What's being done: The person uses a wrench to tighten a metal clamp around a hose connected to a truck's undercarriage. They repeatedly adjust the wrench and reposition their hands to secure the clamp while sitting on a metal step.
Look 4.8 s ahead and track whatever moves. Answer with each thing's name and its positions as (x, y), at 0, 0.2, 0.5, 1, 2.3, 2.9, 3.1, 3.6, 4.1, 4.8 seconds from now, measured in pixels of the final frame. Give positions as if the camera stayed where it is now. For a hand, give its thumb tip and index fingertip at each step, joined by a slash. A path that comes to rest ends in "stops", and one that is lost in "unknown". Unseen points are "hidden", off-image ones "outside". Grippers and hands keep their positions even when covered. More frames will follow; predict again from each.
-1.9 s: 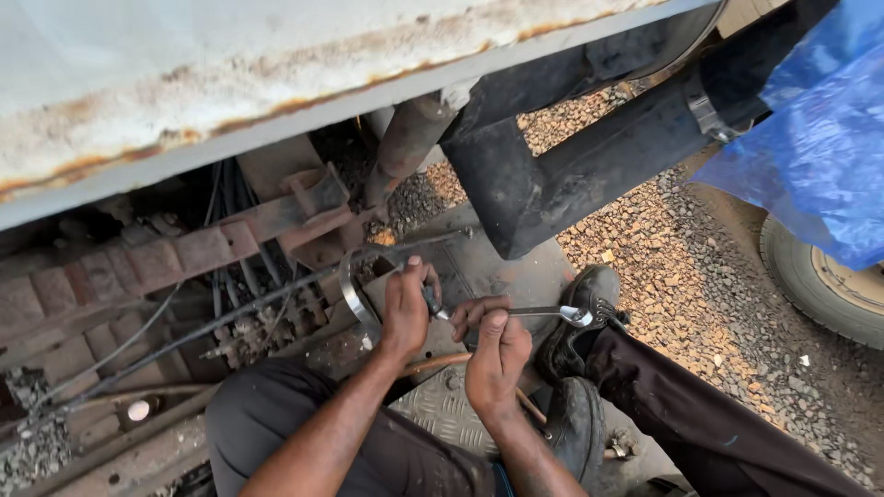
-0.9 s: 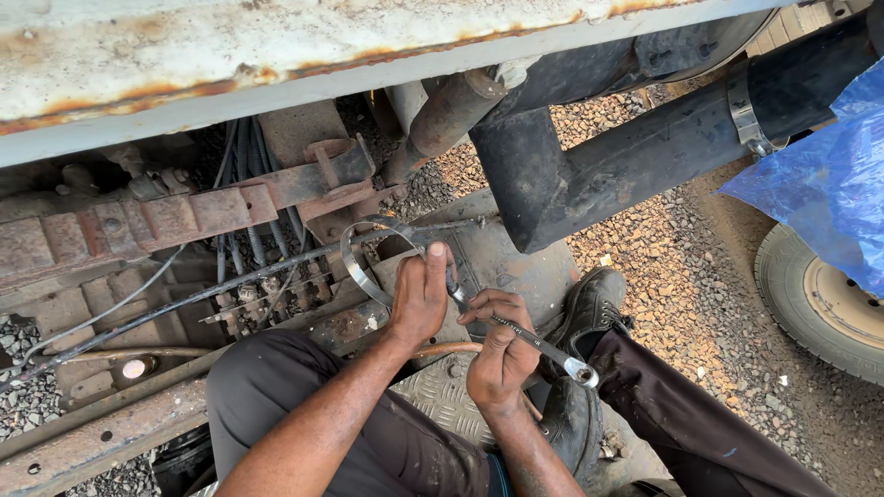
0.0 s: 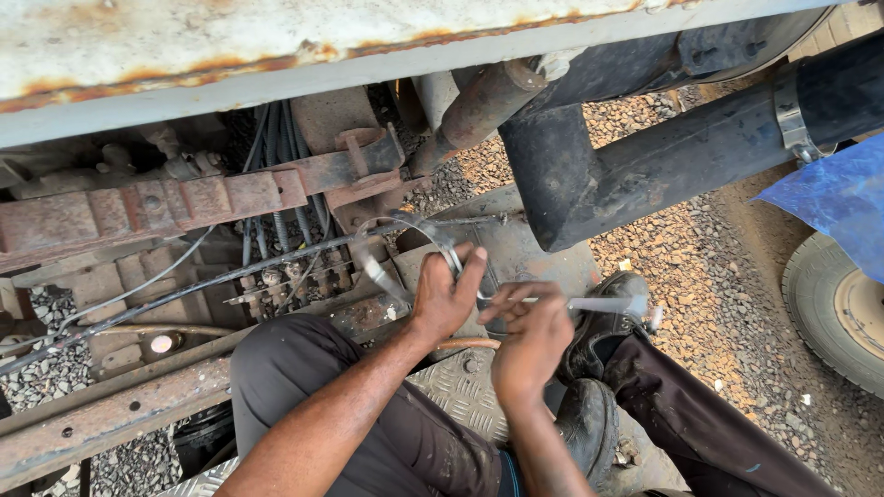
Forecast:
silver ring wrench: (566, 304) (528, 285) (498, 289) (492, 285) (531, 271) (501, 264) (471, 278) (433, 298) (491, 284) (517, 269)
metal band hose clamp: (403, 262) (427, 255) (423, 255) (425, 260) (436, 259) (407, 254) (396, 254) (380, 263) (409, 252) (418, 260)
left hand: (484, 254)/(474, 280) (495, 278)/(493, 298) (483, 261)/(482, 284) (454, 232)/(456, 260) (506, 255)/(499, 277) (456, 228)/(461, 253) (437, 210)/(444, 239) (421, 204)/(437, 245) (477, 230)/(471, 265) (470, 237)/(481, 249)
right hand: (557, 293)/(517, 297) (540, 274)/(517, 286) (514, 278)/(502, 284) (524, 282)/(527, 284) (527, 286)/(533, 270) (534, 274)/(531, 279) (487, 293)/(483, 308) (432, 327)/(428, 340) (487, 309)/(496, 304) (540, 275)/(538, 277)

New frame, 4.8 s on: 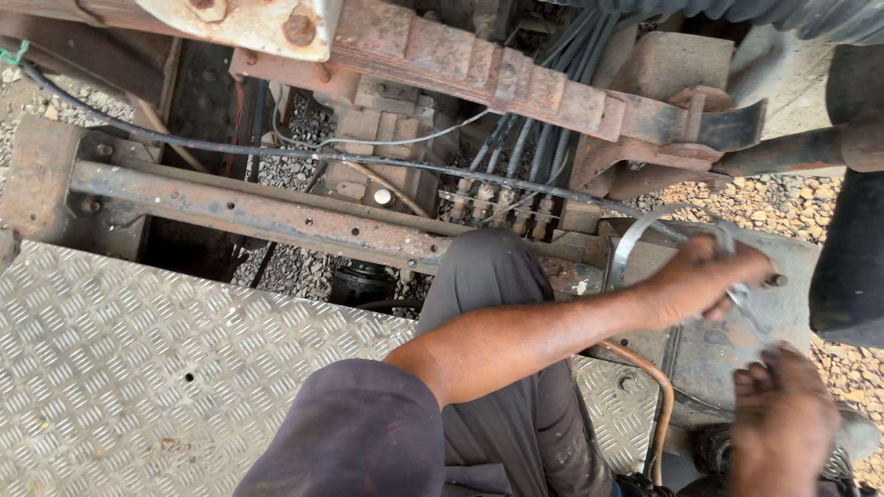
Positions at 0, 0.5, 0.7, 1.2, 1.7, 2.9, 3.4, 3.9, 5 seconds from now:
silver ring wrench: (760, 329) (704, 295) (692, 294) (690, 295) (874, 389) (739, 330) (727, 324) (791, 357) (845, 347)
metal band hose clamp: (670, 255) (633, 244) (625, 242) (619, 230) (675, 275) (677, 266) (692, 265) (681, 263) (676, 260)
left hand: (763, 267)/(757, 286) (702, 205)/(693, 234) (696, 200)/(681, 227) (712, 203)/(702, 244) (773, 331)/(748, 339) (776, 286)/(760, 302) (768, 252)/(738, 293) (736, 237)/(732, 276) (739, 265)/(719, 293)
right hand: (789, 352)/(784, 352) (710, 332)/(712, 329) (673, 330)/(675, 342) (632, 341)/(659, 328) outside (744, 329)/(740, 332) (739, 334)/(701, 337) (753, 330)/(761, 331) (755, 326)/(774, 321)

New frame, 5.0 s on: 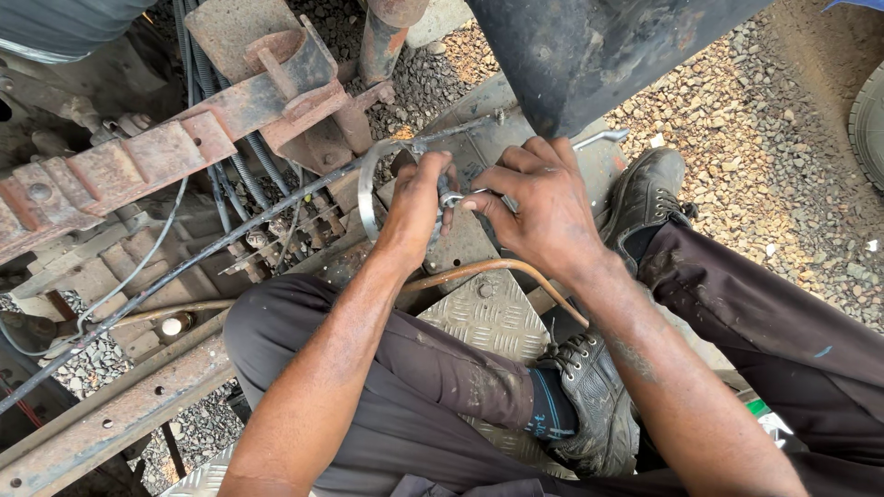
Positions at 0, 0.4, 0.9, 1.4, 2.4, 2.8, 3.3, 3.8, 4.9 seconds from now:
silver ring wrench: (532, 168) (458, 206) (462, 207) (427, 219) (461, 199) (414, 223) (598, 168) (484, 203) (524, 180)
metal band hose clamp: (398, 191) (383, 194) (393, 192) (358, 205) (378, 195) (355, 203) (376, 211) (392, 210) (395, 203)
left hand: (440, 154)/(453, 185) (407, 137)/(440, 177) (418, 143)/(444, 188) (369, 135)/(407, 162) (374, 123)/(406, 163) (338, 133)/(373, 156) (435, 149)/(454, 194) (402, 142)/(426, 177) (431, 139)/(449, 181)
right hand: (469, 207)/(479, 189) (456, 208)/(454, 223) (461, 210)/(468, 217) (436, 256)/(441, 256) (512, 197)/(502, 225) (447, 274)/(461, 261) (569, 153)/(577, 140) (529, 191)/(526, 215) (575, 152)/(559, 160)

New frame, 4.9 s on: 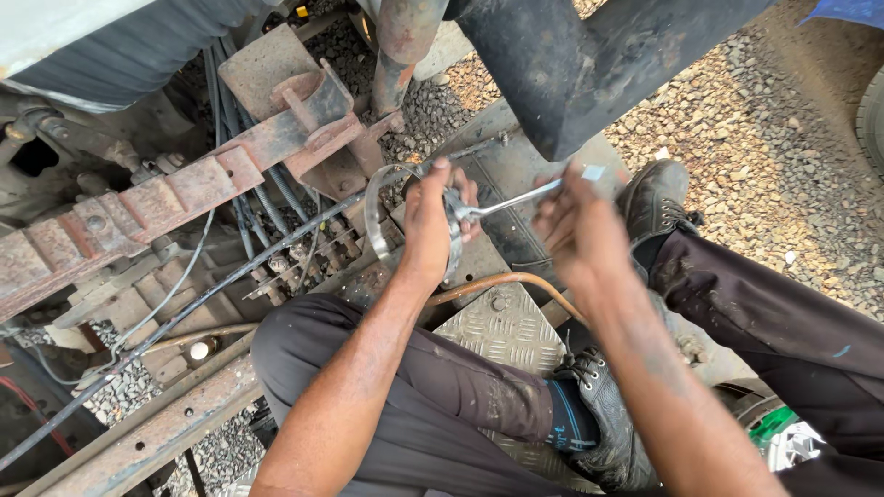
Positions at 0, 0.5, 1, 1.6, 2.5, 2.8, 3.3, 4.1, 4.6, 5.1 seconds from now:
silver ring wrench: (529, 195) (461, 222) (406, 264) (495, 199) (525, 210) (517, 212) (502, 224) (461, 241) (470, 233) (506, 213)
metal band hose clamp: (409, 221) (399, 233) (371, 226) (391, 222) (419, 211) (421, 211) (420, 214) (401, 237) (399, 232) (450, 226)
left hand: (440, 161)/(458, 198) (384, 164)/(413, 180) (393, 149)/(424, 185) (399, 154)/(421, 175) (445, 161)/(461, 191) (444, 163)/(459, 193) (449, 168)/(463, 198) (403, 174)/(419, 194) (408, 161)/(446, 191) (446, 167)/(436, 171)
right hand: (575, 165)/(560, 174) (503, 244)/(501, 255) (390, 326)/(386, 308) (553, 191)/(547, 192) (491, 219)/(489, 204) (484, 219)/(487, 211) (487, 225)/(492, 225) (448, 272)/(458, 275) (465, 255)/(469, 267) (504, 231)/(510, 246)

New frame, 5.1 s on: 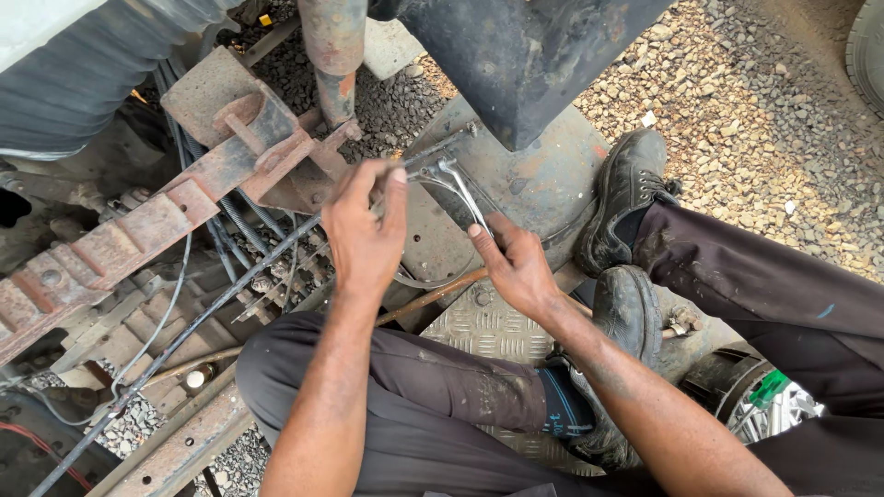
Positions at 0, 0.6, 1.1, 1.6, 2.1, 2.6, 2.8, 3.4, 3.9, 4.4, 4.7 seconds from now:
silver ring wrench: (474, 210) (467, 223) (451, 228) (529, 172) (550, 203) (515, 234) (513, 244) (481, 288) (591, 204) (541, 260) (537, 276)
metal band hose clamp: (414, 232) (412, 247) (388, 240) (470, 314) (470, 312) (451, 272) (446, 274) (475, 282) (500, 339) (478, 285) (469, 287)
left hand: (400, 174)/(395, 177) (443, 208)/(424, 185) (414, 206)/(389, 183) (514, 277)/(500, 239) (487, 256)/(472, 220) (440, 208)/(424, 184) (436, 203)/(425, 186) (485, 236)/(475, 209) (526, 307)/(514, 264) (465, 222)/(453, 198) (459, 217)/(453, 197)
right hand: (473, 229)/(483, 242) (466, 243)/(462, 228) (468, 249)/(455, 217) (518, 138)/(521, 154) (589, 170)/(596, 166) (577, 288)/(579, 285) (571, 318)/(584, 296) (463, 351)/(475, 331) (621, 130)/(628, 151) (598, 325)/(602, 305) (594, 350)/(604, 324)

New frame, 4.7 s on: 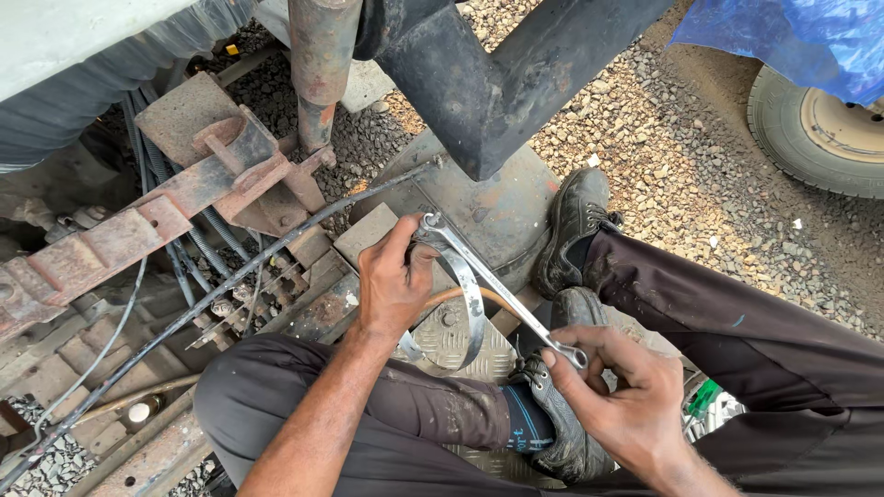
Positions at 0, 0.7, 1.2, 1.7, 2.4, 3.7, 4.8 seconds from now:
silver ring wrench: (501, 290) (501, 281) (501, 273) (498, 279) (498, 291) (486, 293) (476, 270)
metal band hose clamp: (439, 301) (459, 310) (470, 300) (463, 296) (446, 318) (444, 256) (414, 261)
left hand: (431, 236)/(425, 218) (469, 275)/(465, 233) (496, 284)/(469, 259) (484, 275)/(467, 251) (486, 291)/(481, 261) (470, 266)/(457, 248) (422, 226)/(399, 223)
right hand: (553, 355)/(561, 332) (501, 291)/(491, 299) (502, 288)/(500, 269) (507, 298)/(502, 270) (494, 309)/(493, 278) (464, 299)/(474, 279) (505, 314)/(506, 294)

